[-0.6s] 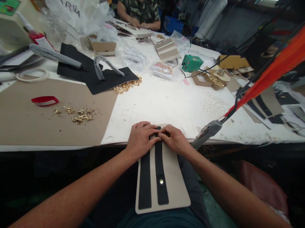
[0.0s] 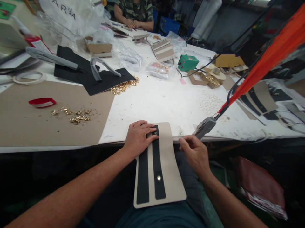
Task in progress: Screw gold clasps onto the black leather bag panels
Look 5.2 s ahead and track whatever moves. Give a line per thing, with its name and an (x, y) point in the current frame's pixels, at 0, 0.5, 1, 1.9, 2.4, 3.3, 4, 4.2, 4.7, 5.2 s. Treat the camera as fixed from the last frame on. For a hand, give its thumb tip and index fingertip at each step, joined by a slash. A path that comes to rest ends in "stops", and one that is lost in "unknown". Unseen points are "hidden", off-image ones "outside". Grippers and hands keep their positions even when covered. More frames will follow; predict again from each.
black and beige leather panel with wrapped handle: (158, 165) (158, 165) (159, 166) (157, 166) (156, 166) (158, 164) (164, 118) (164, 145) (159, 142) (150, 136)
grey electric screwdriver: (204, 129) (200, 127) (182, 105) (175, 107) (171, 106) (205, 130) (209, 132) stops
left hand: (157, 136)/(156, 130) (157, 138)/(156, 130) (157, 138)/(156, 131) (157, 137)/(156, 131) (157, 136)/(156, 132) (158, 137)/(158, 130) (149, 126)/(152, 121) (145, 131)/(162, 128) (155, 138)/(154, 134) (149, 138)/(147, 139)
right hand: (180, 138)/(181, 141) (186, 128)/(187, 132) (162, 110)/(165, 113) (153, 117)/(157, 121) (150, 117)/(154, 120) (197, 137)/(199, 133) (189, 132)/(182, 132) (189, 123)/(180, 122) (168, 155)/(170, 154) (159, 153)/(157, 153)

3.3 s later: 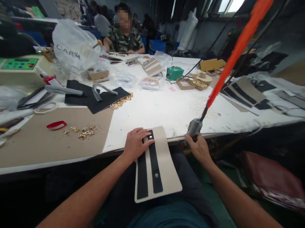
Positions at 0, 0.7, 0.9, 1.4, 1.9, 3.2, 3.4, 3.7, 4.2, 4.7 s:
black and beige leather panel with wrapped handle: (155, 165) (150, 122) (152, 144) (151, 143) (144, 140) (148, 147) (149, 145) (149, 147) (154, 147) (153, 150)
left hand: (153, 141)/(152, 135) (138, 130)/(143, 127) (133, 133)/(150, 131) (146, 140)/(147, 137) (143, 141)/(143, 144) (148, 146)/(150, 145) (149, 144)/(152, 142) (148, 146)/(152, 144) (154, 149)/(155, 146) (153, 145)/(155, 141)
right hand: (186, 136)/(190, 132) (169, 129)/(166, 131) (168, 123)/(164, 124) (159, 153)/(162, 153) (153, 153)/(151, 153) (150, 142)/(149, 138) (152, 139)/(151, 137) (155, 147)/(152, 144) (161, 140)/(156, 138) (158, 141)/(155, 141)

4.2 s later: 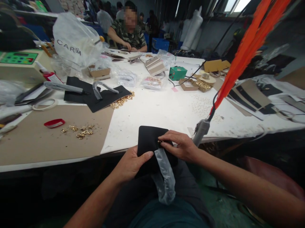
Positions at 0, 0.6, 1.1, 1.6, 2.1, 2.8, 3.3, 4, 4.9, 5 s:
black and beige leather panel with wrapped handle: (155, 151) (154, 154) (159, 155) (257, 191) hidden hidden hidden hidden hidden hidden
black and beige leather panel with wrapped handle: (106, 98) (106, 98) (106, 98) (106, 98) (106, 98) (106, 98) (102, 103) (123, 162) (123, 166) (131, 163)
gold clasp: hidden hidden hidden hidden hidden hidden hidden hidden (114, 118) (129, 146)
left hand: (155, 153)/(157, 150) (154, 148)/(156, 144) (156, 146)/(157, 141) (164, 142)/(160, 139) (153, 149)/(152, 144) (142, 142)/(145, 140) unknown
right hand: (162, 144)/(158, 141) (159, 144)/(157, 144) (168, 138)/(167, 130) (247, 159)/(245, 160) (239, 127)/(235, 131) (113, 110)/(112, 106) (92, 89)/(96, 88) (91, 125)/(107, 131) (111, 121)/(116, 122) (131, 148)/(132, 149)

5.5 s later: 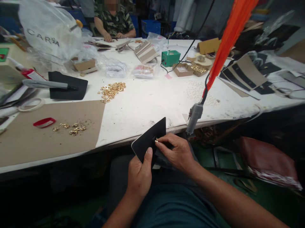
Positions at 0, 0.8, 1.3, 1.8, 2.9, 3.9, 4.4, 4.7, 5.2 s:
black and beige leather panel with wrapped handle: (150, 146) (154, 147) (167, 154) (169, 175) (156, 150) (150, 137) (152, 136) (151, 140) (154, 146)
gold clasp: (156, 141) (158, 139) (163, 150) (160, 169) hidden hidden hidden hidden hidden
left hand: (151, 148)/(154, 145) (167, 163)/(163, 153) (163, 168)/(155, 152) (153, 170)/(138, 148) (146, 124)/(145, 119) (148, 122)/(146, 119) (148, 123)/(146, 119) (148, 123)/(146, 119) (148, 126)/(147, 121)
right hand: (158, 143)/(156, 145) (165, 162)/(161, 141) (172, 161)/(166, 153) (172, 183)/(161, 170) (149, 123)/(151, 124) (203, 108)/(199, 112) (201, 103)/(199, 105) (202, 107)/(201, 109) (212, 105)/(211, 108)

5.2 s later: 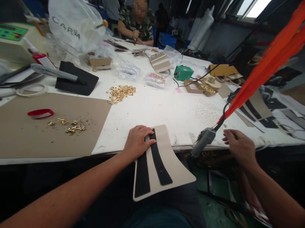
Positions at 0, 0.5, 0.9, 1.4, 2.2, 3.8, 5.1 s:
black and beige leather panel with wrapped handle: (158, 165) (159, 163) (162, 164) (160, 164) (160, 165) (163, 173) (156, 173)
grey electric screwdriver: (203, 142) (203, 142) (203, 142) (203, 142) (193, 114) hidden (209, 144)
small gold screw: hidden (152, 135) (152, 136) (154, 137) (154, 137) hidden (154, 155)
left hand: (154, 140)/(154, 134) (154, 141)/(155, 135) (155, 141)/(154, 134) (155, 141)/(155, 134) (155, 140)/(155, 134) (154, 139)/(153, 137) (151, 147)/(153, 143)
right hand: (225, 132)/(223, 134) (155, 134)/(156, 138) (154, 136)/(155, 137) (175, 138)/(174, 140) (173, 119)/(176, 125) unknown

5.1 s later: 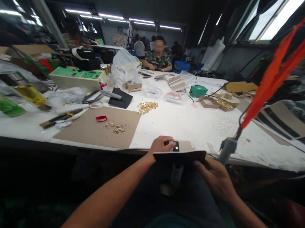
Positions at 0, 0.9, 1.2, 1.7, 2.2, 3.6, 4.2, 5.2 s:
black and beige leather panel with wrapped handle: (179, 161) (146, 167) (147, 167) (158, 160) (176, 161) (196, 188) (206, 196) (182, 167)
gold clasp: hidden hidden hidden (166, 154) (181, 157) (209, 185) (206, 182) hidden
small gold screw: (177, 148) hidden hidden hidden hidden hidden hidden (182, 175)
left hand: (174, 143)/(175, 141) (143, 159)/(147, 157) (143, 157)/(146, 155) (157, 155)/(158, 152) (182, 163)/(179, 162) (187, 181)/(172, 158) (201, 194)/(208, 187) (178, 139)/(176, 136)
right hand: (194, 162)/(190, 158) (123, 131)/(121, 130) (124, 130)/(125, 131) (168, 157)/(166, 156) (183, 160)/(181, 160) (221, 207)/(212, 186) (215, 194)/(210, 185) (179, 140)/(180, 141)

